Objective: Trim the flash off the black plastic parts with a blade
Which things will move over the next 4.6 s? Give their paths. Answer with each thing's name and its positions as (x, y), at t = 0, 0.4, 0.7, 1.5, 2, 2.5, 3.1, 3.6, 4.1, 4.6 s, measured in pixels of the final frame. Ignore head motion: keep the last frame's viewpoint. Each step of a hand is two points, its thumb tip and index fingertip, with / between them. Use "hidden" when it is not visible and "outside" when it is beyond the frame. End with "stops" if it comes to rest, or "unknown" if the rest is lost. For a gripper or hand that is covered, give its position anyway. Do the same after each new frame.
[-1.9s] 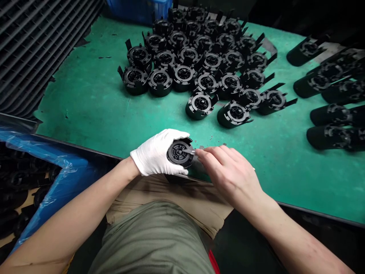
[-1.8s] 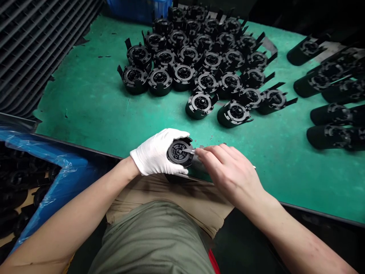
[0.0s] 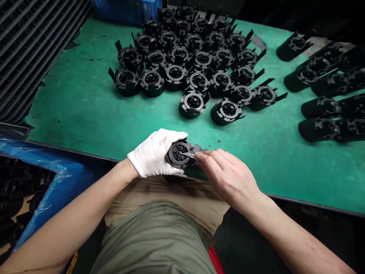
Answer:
round black plastic part: (179, 154) (179, 154) (189, 153) (187, 155) stops
metal craft knife: (197, 156) (196, 155) (218, 159) (206, 162) (203, 163) (203, 162) (203, 160) (203, 159) stops
left hand: (183, 173)/(186, 136) (184, 172)/(186, 137) (197, 168)/(186, 133) (201, 177)/(187, 136) (201, 175)/(187, 136) (200, 169)/(186, 136) (197, 166)/(185, 137) (198, 167)/(185, 136) stops
right hand: (204, 162)/(197, 156) (204, 160)/(197, 155) (216, 165)/(213, 156) (209, 170)/(208, 165) (210, 170)/(205, 163) (211, 168)/(203, 162) (211, 165)/(203, 160) (211, 164)/(203, 159) stops

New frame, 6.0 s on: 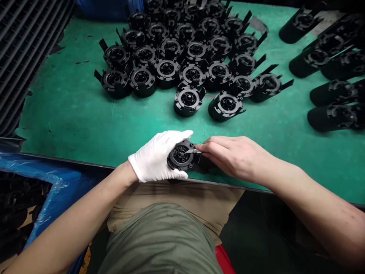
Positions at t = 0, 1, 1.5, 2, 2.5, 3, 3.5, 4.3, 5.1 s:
round black plastic part: (181, 155) (182, 155) (179, 147) (179, 154) (180, 154) (180, 154) (188, 156) (191, 157) (191, 157)
metal craft knife: (200, 151) (201, 153) (220, 152) (204, 155) (198, 154) (197, 159) (214, 161) (212, 162) (209, 165)
left hand: (186, 178)/(195, 132) (187, 177)/(194, 136) (197, 178)/(179, 136) (194, 181)/(184, 139) (193, 179)/(184, 138) (192, 179)/(183, 137) (195, 174)/(175, 136) (194, 168)/(193, 144) (195, 168)/(193, 144)
right hand: (207, 154)/(204, 153) (208, 153)/(202, 149) (213, 157)/(208, 146) (206, 159)/(203, 154) (209, 159)/(204, 158) (212, 163)/(204, 163) (218, 170)/(215, 164) (215, 167)/(215, 165) (214, 171)/(215, 175)

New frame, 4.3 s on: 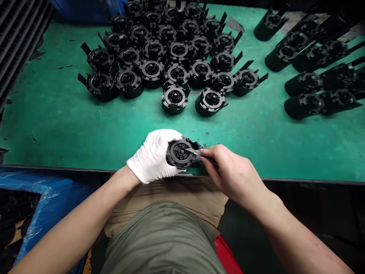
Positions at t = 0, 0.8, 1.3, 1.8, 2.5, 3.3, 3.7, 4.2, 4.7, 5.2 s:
round black plastic part: (181, 152) (182, 152) (178, 151) (178, 150) (172, 152) (174, 151) (174, 151) (173, 152) (177, 155) (171, 154)
metal craft knife: (202, 155) (199, 158) (203, 154) (195, 156) (202, 160) (194, 155) (191, 158) (211, 169) (216, 161) (192, 154)
left hand: (185, 162)/(182, 139) (186, 163)/(182, 139) (186, 176)/(173, 138) (185, 162)/(182, 134) (181, 178)/(162, 143) (183, 173)/(174, 134) (183, 178)/(175, 135) (144, 153)/(136, 138) (182, 167)/(188, 128) (182, 175)/(174, 135)
right hand: (204, 160)/(205, 157) (204, 163)/(205, 167) (205, 161)/(204, 158) (203, 161)/(202, 166) (205, 166)/(203, 162) (197, 160)/(198, 162) (194, 165)/(194, 164) (207, 173)/(205, 164) (215, 168)/(210, 158) (196, 158)/(192, 155)

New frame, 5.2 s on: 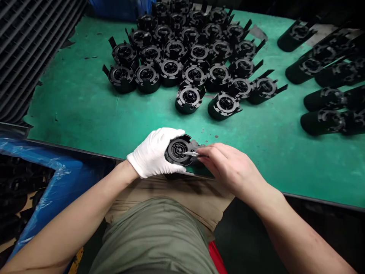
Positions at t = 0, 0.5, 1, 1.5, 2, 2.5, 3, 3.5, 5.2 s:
metal craft knife: (200, 155) (198, 154) (198, 154) (198, 155) (209, 137) (202, 139) (198, 138) (205, 144) (195, 176)
left hand: (187, 173)/(185, 134) (187, 171)/(185, 135) (187, 171)/(185, 136) (186, 171)/(185, 135) (190, 175)/(179, 127) (186, 166)/(182, 121) (187, 165)/(178, 120) (175, 160)/(174, 125) unknown
right hand: (203, 159)/(199, 155) (204, 157)/(202, 157) (203, 157)/(199, 156) (204, 157)/(201, 159) (210, 145)/(205, 139) (203, 143)/(201, 138) (201, 140)/(199, 137) (208, 149)/(203, 142) (193, 181)/(190, 180)

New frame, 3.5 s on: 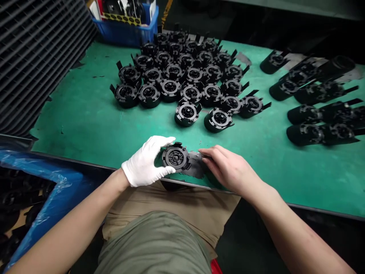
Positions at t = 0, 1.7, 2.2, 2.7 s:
round black plastic part: (175, 157) hidden hidden (182, 148)
metal craft knife: (203, 155) (195, 186) (199, 193) (204, 200)
right hand: (206, 160)/(201, 153) (193, 191)/(190, 191) unknown

